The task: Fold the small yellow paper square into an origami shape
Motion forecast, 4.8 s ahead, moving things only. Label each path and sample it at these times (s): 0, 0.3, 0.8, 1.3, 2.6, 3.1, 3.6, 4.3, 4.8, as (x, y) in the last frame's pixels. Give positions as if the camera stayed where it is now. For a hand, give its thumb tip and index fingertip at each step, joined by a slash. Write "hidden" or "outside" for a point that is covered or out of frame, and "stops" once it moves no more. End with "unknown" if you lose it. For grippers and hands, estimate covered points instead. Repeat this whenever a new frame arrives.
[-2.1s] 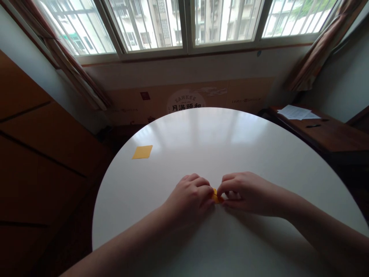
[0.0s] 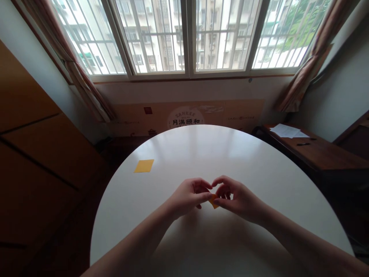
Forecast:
folded yellow origami paper: (214, 201) (215, 203) (209, 191) (211, 198) (214, 209) (215, 208) (215, 207) (217, 209) (218, 207)
left hand: (214, 195)/(213, 191) (215, 199)/(213, 203) (208, 187)/(207, 193) (209, 194)/(209, 198) (201, 227)/(220, 226) (204, 226)/(220, 225) (209, 223)/(216, 226) (208, 227)/(222, 222) (215, 241)/(224, 220)
right hand: (212, 202)/(213, 190) (215, 203)/(217, 197) (219, 197)/(214, 192) (214, 202)/(214, 206) (220, 209)/(223, 214) (219, 207)/(223, 215) (220, 208)/(223, 215) (223, 208)/(224, 214) (228, 194)/(227, 197)

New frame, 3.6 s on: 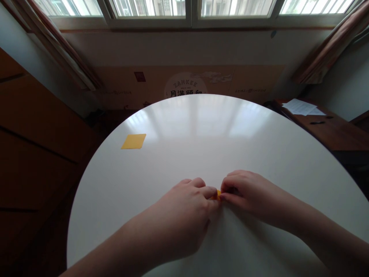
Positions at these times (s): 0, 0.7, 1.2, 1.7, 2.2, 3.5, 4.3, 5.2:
folded yellow origami paper: (219, 195) (221, 197) (223, 196) (220, 190) (223, 191) (225, 200) (227, 201) (228, 203)
left hand: (212, 217)/(220, 220) (210, 221)/(229, 214) (219, 238)/(231, 211) (235, 247)/(228, 203) (232, 249)/(243, 224) (233, 236)/(232, 219) (222, 231)/(227, 208) (220, 233)/(223, 209)
right hand: (224, 195)/(228, 204) (229, 195)/(230, 202) (236, 179)/(234, 182) (231, 195)/(224, 197) (230, 198)/(227, 198) (231, 203)/(226, 204) (231, 199)/(228, 206) (233, 201)/(230, 206)

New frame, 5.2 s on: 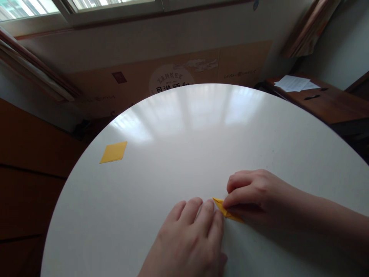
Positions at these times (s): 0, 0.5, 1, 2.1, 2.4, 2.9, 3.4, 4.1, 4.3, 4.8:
left hand: (219, 248)/(221, 217) (210, 231)/(215, 218) (210, 225)/(218, 211) (213, 235)/(223, 215) (215, 236)/(225, 214) (221, 247)/(226, 214) (219, 240)/(222, 211) (217, 239)/(219, 219) (216, 240)/(219, 219) (215, 237)/(225, 213)
right hand: (230, 208)/(228, 213) (231, 208)/(229, 215) (230, 208)/(227, 214) (233, 208)/(233, 215) (234, 206)/(229, 212) (234, 208)/(242, 218) (234, 205)/(238, 214) (226, 206)/(229, 210) (225, 208)/(226, 209) (239, 179)/(221, 177)

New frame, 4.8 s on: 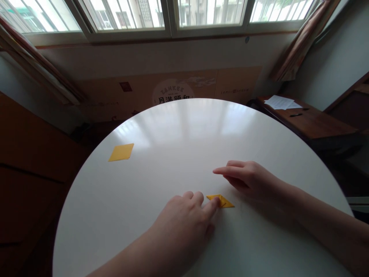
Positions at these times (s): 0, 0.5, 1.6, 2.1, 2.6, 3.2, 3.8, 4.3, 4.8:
folded yellow origami paper: (221, 202) (222, 202) (198, 153) (205, 161) (202, 165) (209, 166) (205, 166) (207, 160) (210, 157)
left hand: (208, 222)/(217, 205) (215, 203)/(217, 200) (201, 157)/(198, 158) (204, 162)/(201, 168) (200, 167)/(198, 170) (205, 167)/(203, 172) (203, 165)/(200, 170) (209, 166)/(204, 171) (210, 169)/(207, 176)
right hand: (228, 176)/(214, 175) (229, 165)/(220, 163) (205, 154)/(200, 158) (207, 164)/(209, 168) (208, 169)/(209, 175) (214, 169)/(213, 178) (206, 167)/(209, 174) (208, 163)/(209, 168) (209, 161)/(209, 165)

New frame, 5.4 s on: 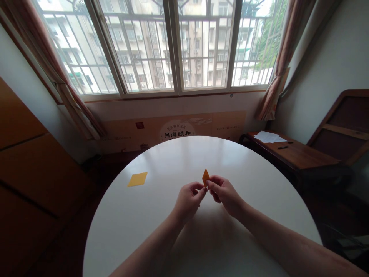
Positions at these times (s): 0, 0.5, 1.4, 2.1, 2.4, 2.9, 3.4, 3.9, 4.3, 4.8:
folded yellow origami paper: (206, 178) (203, 183) (204, 183) (204, 186) (203, 186) (204, 185) (202, 183) (204, 186) stops
left hand: (208, 188)/(207, 193) (202, 185)/(204, 179) (202, 185)/(205, 185) (202, 183)/(200, 180) (202, 182)/(199, 181) (204, 184)/(204, 188) (202, 181)/(202, 185) (205, 185)/(204, 189) (204, 187)/(203, 189) (207, 188)/(205, 191)
right hand: (205, 182)/(207, 186) (202, 187)/(202, 189) (206, 182)/(204, 191) (204, 186)/(200, 190) (203, 187)/(199, 190) (203, 188)/(201, 191) (203, 186)/(202, 188) (203, 187)/(201, 190) (204, 188)/(202, 191) (207, 191)/(205, 193)

